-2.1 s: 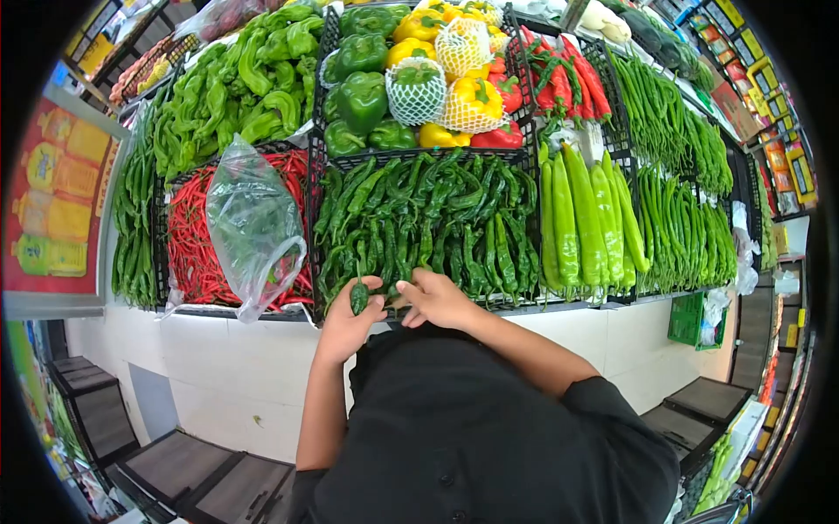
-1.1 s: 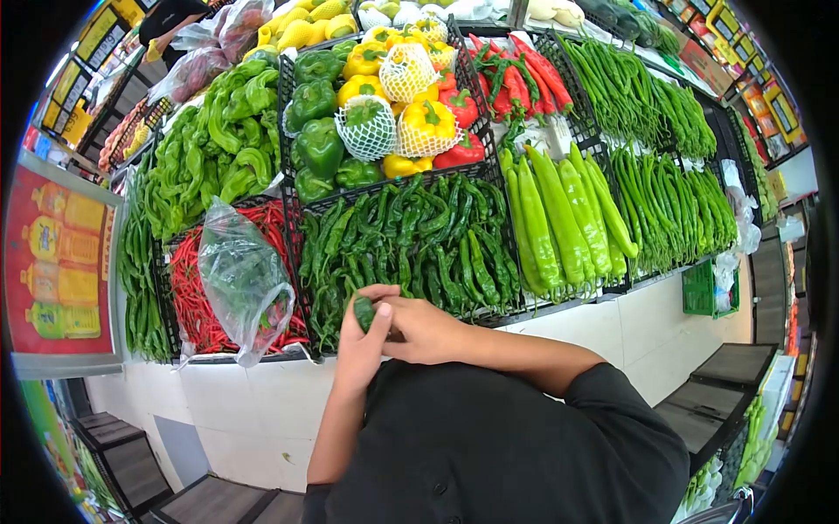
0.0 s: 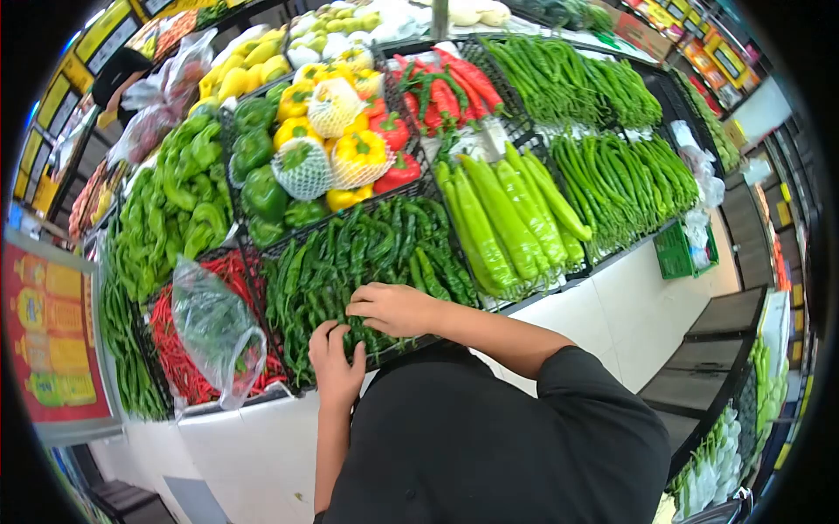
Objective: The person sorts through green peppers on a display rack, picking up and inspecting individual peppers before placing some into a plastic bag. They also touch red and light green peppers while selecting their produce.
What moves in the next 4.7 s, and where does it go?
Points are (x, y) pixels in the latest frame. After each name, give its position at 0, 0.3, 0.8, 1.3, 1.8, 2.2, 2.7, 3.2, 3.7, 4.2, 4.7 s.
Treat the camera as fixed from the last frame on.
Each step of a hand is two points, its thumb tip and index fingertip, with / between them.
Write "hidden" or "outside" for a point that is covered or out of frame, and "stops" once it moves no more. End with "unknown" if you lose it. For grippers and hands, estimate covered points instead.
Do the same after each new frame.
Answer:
small dark green pepper: (350, 346) (350, 345) (371, 327) (378, 329) (384, 330) (387, 327) (391, 322) (395, 317) (364, 326) (322, 326) (344, 337)
handful of slender green peppers: (446, 144) (446, 144) (445, 155) (460, 140) (477, 123) (485, 114) (424, 266) (424, 279) (408, 302) (389, 296) (360, 303)
left hand: (359, 346)/(346, 329) (358, 343)/(349, 327) (377, 323)/(374, 307) (384, 322)/(380, 307) (391, 326)/(386, 309) (388, 312)/(387, 299) (395, 300)/(410, 289) (424, 310)/(406, 309) (395, 316)/(387, 315) (336, 315)/(336, 312) (351, 332)/(350, 328)
right hand: (368, 325)/(353, 313) (452, 173)/(448, 156) (446, 146)/(445, 139) (438, 157)/(436, 157) (481, 120)/(480, 111) (493, 117)/(485, 99) (437, 298)/(415, 283) (432, 308)/(416, 294) (417, 323)/(405, 304) (397, 319)/(413, 306) (365, 314)/(387, 311)

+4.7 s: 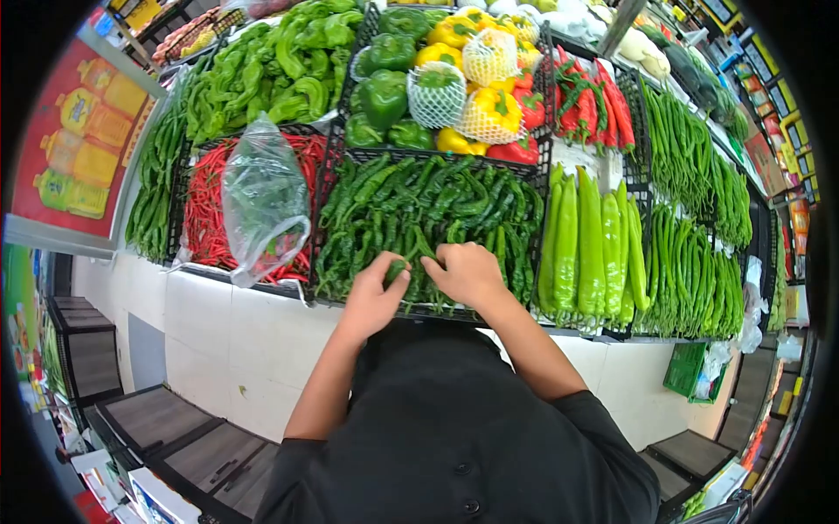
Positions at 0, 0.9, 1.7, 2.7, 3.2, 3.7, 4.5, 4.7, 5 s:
small dark green pepper: (395, 272) (352, 285) (395, 487) (383, 332) (377, 318) (400, 319) (452, 336) (463, 337) (465, 338)
handful of slender green peppers: (423, 248) hidden (374, 411) (431, 298) hidden hidden hidden hidden hidden
curved dark green pepper: hidden hidden hidden hidden hidden (597, 90) (597, 90) (595, 89) (620, 76)
left hand: (405, 271)/(405, 267) (360, 287)/(361, 279) (410, 477)/(402, 471) (399, 332)/(398, 319) (390, 317)/(392, 311) (418, 311)/(419, 308) (467, 327)/(466, 323) (477, 328)/(476, 324) (479, 328)/(477, 324)
right hand: (427, 261)/(446, 270) (418, 260)/(439, 266) (399, 434)/(369, 431) (421, 312)/(418, 279) (430, 265)/(429, 237) (553, 185)/(563, 160) (595, 105)/(601, 99) (592, 105)/(595, 98) (610, 93)/(616, 92)

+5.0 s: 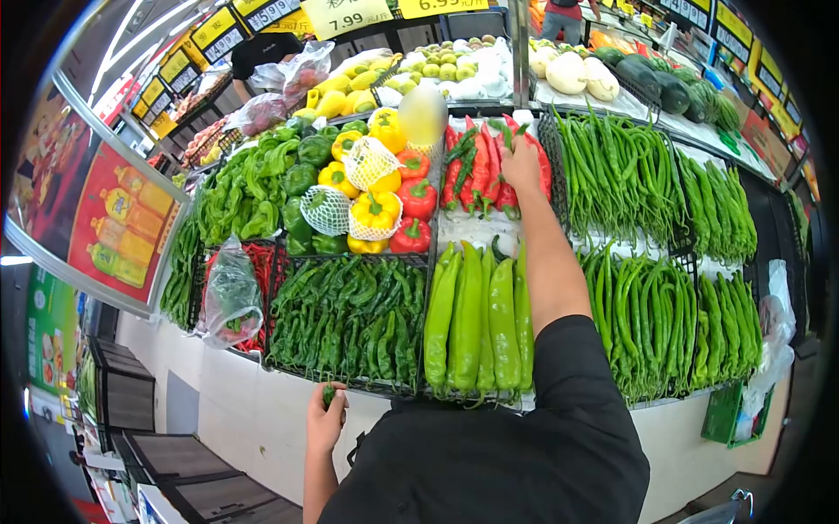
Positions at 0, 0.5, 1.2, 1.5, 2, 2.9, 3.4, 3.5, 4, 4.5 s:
small dark green pepper: (328, 397) (317, 369) (319, 373) (278, 359) (281, 350) (286, 333) (306, 347) (310, 344) (336, 347) hidden
medium green pepper: (506, 135) (466, 160) (341, 364) (300, 342) (274, 271) hidden hidden hidden hidden hidden
curved dark green pepper: (499, 127) (438, 140) (315, 336) (346, 338) (345, 348) (344, 354) (348, 351) hidden hidden hidden
left hand: (340, 391)/(343, 388) (329, 365)/(333, 362) (335, 376)/(336, 366) (293, 357)/(291, 352) (272, 278)/(264, 271) (295, 328)/(296, 324) (314, 344)/(313, 335) (317, 345)/(316, 331) (341, 359)/(344, 329) (346, 370)/(349, 343)
right hand: (501, 149)/(512, 144) (463, 167)/(463, 158) (352, 361)/(344, 350) (363, 341)/(357, 326) (360, 346)/(356, 334) (351, 359)/(355, 333) (346, 359)/(363, 342) (344, 358)/(360, 341) (324, 352)/(323, 335) (363, 360)/(360, 349)

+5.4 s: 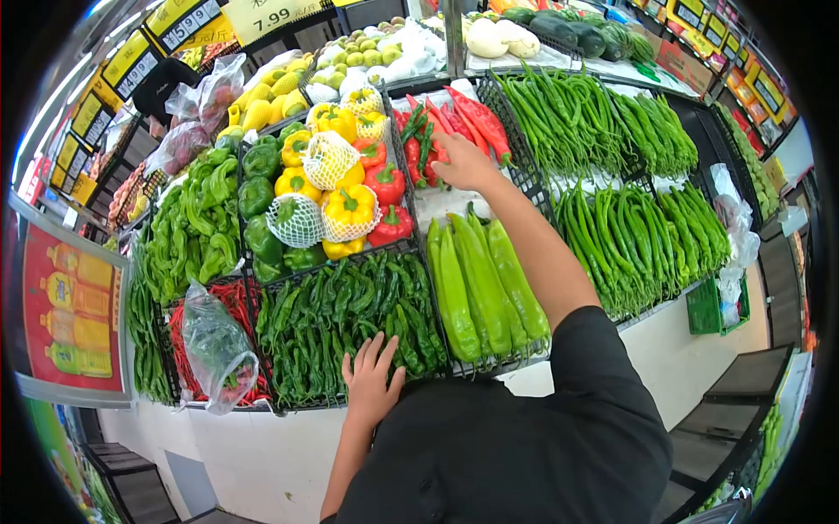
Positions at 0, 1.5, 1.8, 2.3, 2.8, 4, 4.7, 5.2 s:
bunch of dark green peppers: (419, 136) (425, 144) (424, 138) (420, 124) (396, 227) (458, 272) (445, 322) (496, 310)
left hand: (402, 371)/(394, 340) (399, 367)/(389, 336) (399, 367)/(389, 336) (398, 367)/(389, 337) (392, 361)/(370, 320) (417, 336)/(406, 328) (431, 341)/(415, 329) (380, 297)/(362, 291)
right hand: (435, 165)/(433, 136) (410, 135)/(414, 132) (415, 138)/(414, 136) (414, 111)/(415, 108) (408, 234)/(387, 215) (446, 273)/(449, 257) (428, 326)/(428, 315) (472, 302)/(475, 297)

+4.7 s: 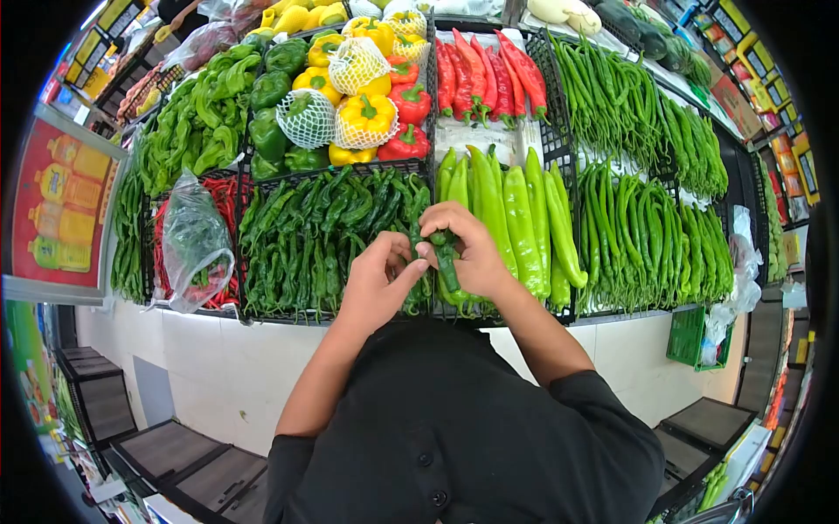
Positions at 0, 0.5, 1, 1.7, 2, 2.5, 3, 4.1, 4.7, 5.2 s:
bunch of dark green peppers: (442, 249) (501, 251) (503, 266) (506, 282) (521, 285) (505, 301) (446, 241) hidden hidden hidden
left hand: (422, 266)/(408, 250) (377, 211)/(359, 201) (379, 222)/(374, 209) (454, 291)/(456, 271) (372, 244)/(367, 227) (340, 215)/(335, 208) (306, 239)/(306, 226) (246, 290)/(247, 281) (251, 291)/(253, 283) (292, 235)/(289, 213)
right hand: (423, 249)/(426, 235) (477, 234)/(483, 227) (480, 262)/(487, 252) (478, 277)/(461, 270) (488, 267)/(473, 239) (473, 279)/(462, 264) (408, 220)/(407, 242) (363, 221)/(378, 235) (393, 257)/(404, 240) (397, 264)/(408, 242)

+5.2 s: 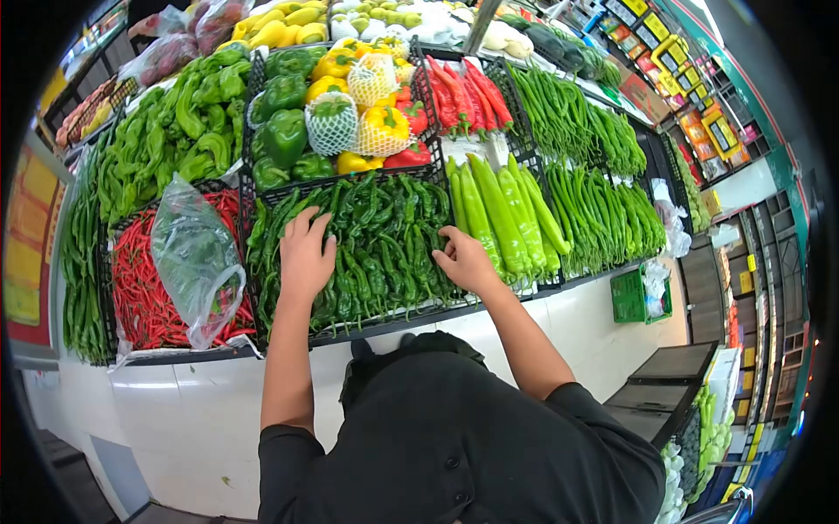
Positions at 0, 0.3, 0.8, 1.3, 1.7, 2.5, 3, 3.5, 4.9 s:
clear plastic bag of green peppers: (197, 258) (197, 258) (197, 258) (197, 258) (197, 258) (197, 258) (188, 254) (180, 252) (208, 263)
long wrinkled green peppers: hidden hidden hidden hidden hidden hidden hidden (162, 285) (366, 240)
left hand: (329, 239)/(325, 215) (334, 242)/(330, 219) (592, 338)/(600, 327) (588, 354)/(593, 348) (501, 377)/(508, 376) (312, 366)/(322, 361) (188, 317)/(164, 295) (132, 281)/(133, 275) (157, 271)/(166, 275)
right hand: (436, 254)/(441, 234) (443, 261)/(445, 240) (467, 366)/(444, 380) (518, 374)/(486, 381) (373, 384)/(330, 379) (267, 330)/(275, 338) (222, 293)/(208, 261) (190, 221)/(194, 220) (366, 233)/(344, 241)

